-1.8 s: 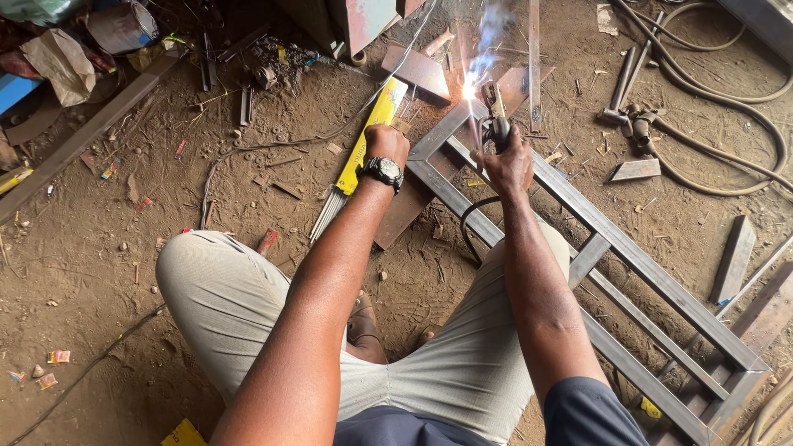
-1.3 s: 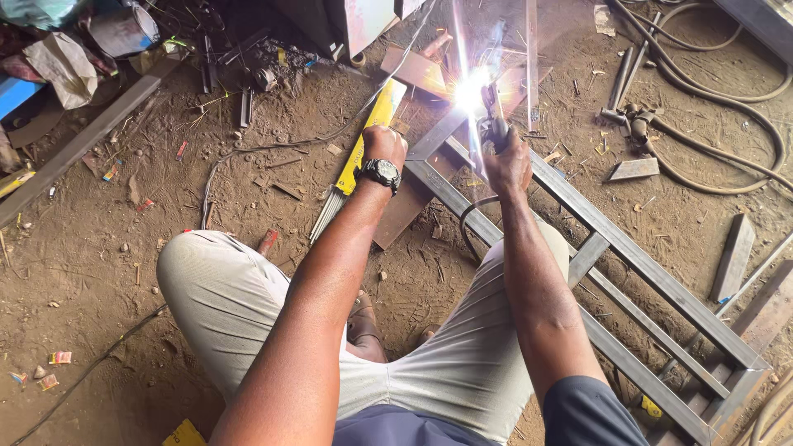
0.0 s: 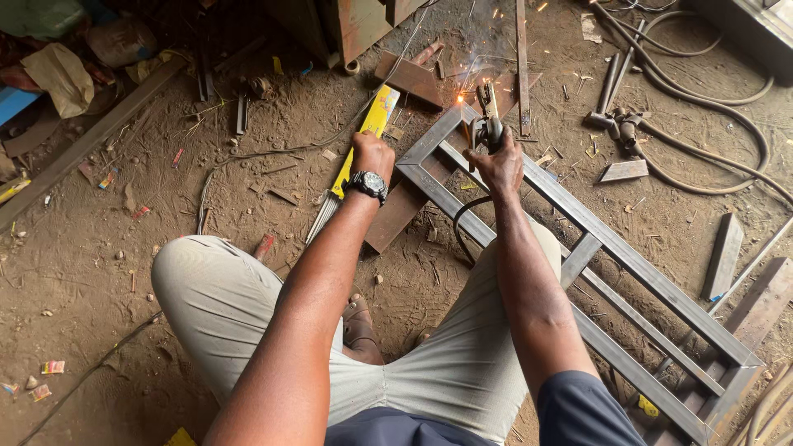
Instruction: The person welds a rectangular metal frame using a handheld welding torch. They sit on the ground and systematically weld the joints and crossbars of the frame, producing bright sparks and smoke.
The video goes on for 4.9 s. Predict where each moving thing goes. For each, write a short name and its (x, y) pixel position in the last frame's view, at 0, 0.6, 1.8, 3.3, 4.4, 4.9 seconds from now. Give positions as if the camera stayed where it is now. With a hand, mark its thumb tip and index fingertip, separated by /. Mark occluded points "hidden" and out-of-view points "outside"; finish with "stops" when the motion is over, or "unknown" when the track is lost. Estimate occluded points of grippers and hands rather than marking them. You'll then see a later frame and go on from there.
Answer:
right hand: (463, 153)/(506, 120) (465, 157)/(496, 131) (466, 160)/(489, 136) (464, 163)/(493, 138) stops

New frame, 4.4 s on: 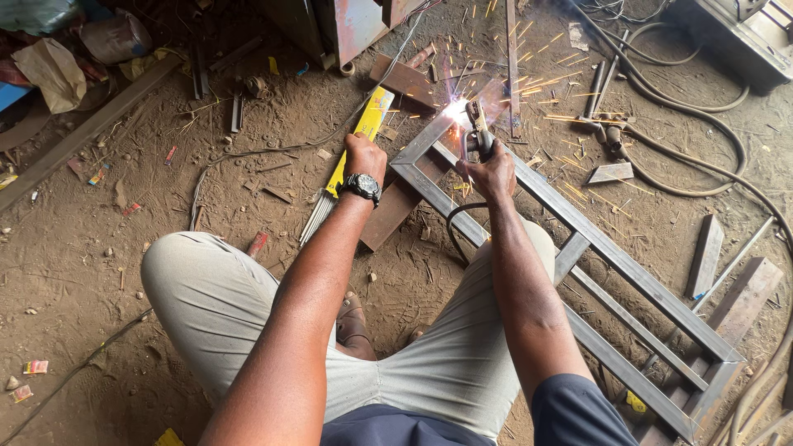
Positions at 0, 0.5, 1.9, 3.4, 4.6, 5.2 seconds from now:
welding electrode holder: (480, 131) (480, 133) (479, 136) (465, 154) stops
right hand: (458, 163)/(481, 141) (463, 164)/(484, 146) (459, 167)/(482, 146) (448, 195)/(479, 164) (446, 197)/(475, 171) (455, 198)/(474, 167)

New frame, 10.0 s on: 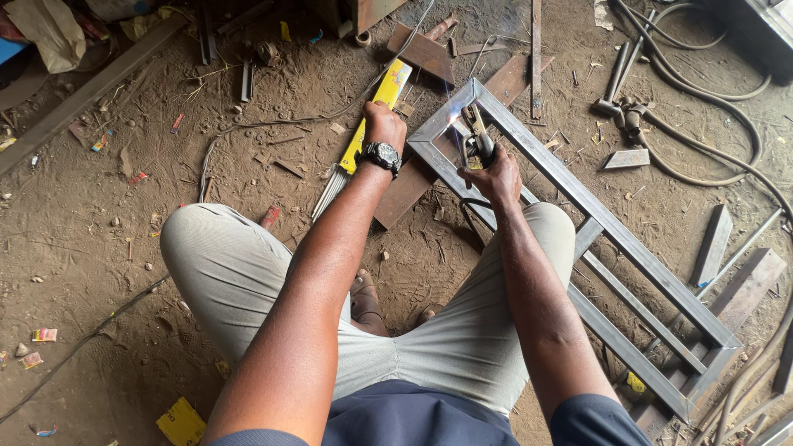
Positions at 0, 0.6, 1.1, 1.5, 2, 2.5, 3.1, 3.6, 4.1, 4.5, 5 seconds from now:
welding electrode holder: (480, 138) (485, 129) (455, 147) (444, 153) (441, 154) (441, 156) (441, 156) (447, 151) stops
left hand: (392, 126)/(384, 122) (392, 122)/(385, 122) (373, 119)/(366, 121) (376, 122)/(366, 124) (375, 122)/(360, 123) (376, 121)/(364, 121) (375, 117)/(367, 122) (375, 119)/(369, 123) (379, 125)/(361, 125) (376, 119)/(368, 119) (375, 118)/(364, 120)
right hand: (456, 172)/(488, 145) (463, 163)/(493, 141) (450, 190)/(470, 154) (441, 194)/(466, 147) (438, 198)/(460, 147) (436, 197)/(459, 146) (438, 197)/(457, 149) (440, 192)/(468, 146) (439, 195)/(461, 147) (438, 195)/(458, 148) (438, 193)/(466, 147)

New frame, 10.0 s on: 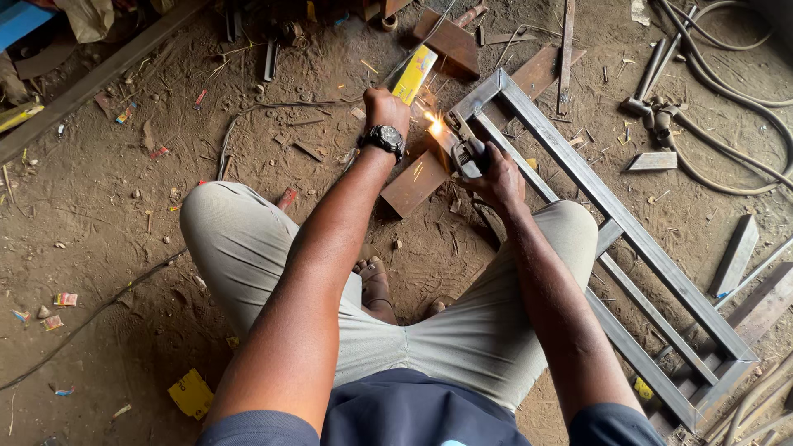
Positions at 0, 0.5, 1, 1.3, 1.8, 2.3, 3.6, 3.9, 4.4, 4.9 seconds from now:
right hand: (456, 184)/(487, 138) (456, 186)/(488, 141) (453, 186)/(488, 141) (454, 184)/(486, 141) (456, 183)/(490, 139) (457, 185)/(488, 143) (460, 182)/(486, 154) (461, 182)/(486, 157) (462, 179)/(484, 154) (459, 174)/(491, 144)

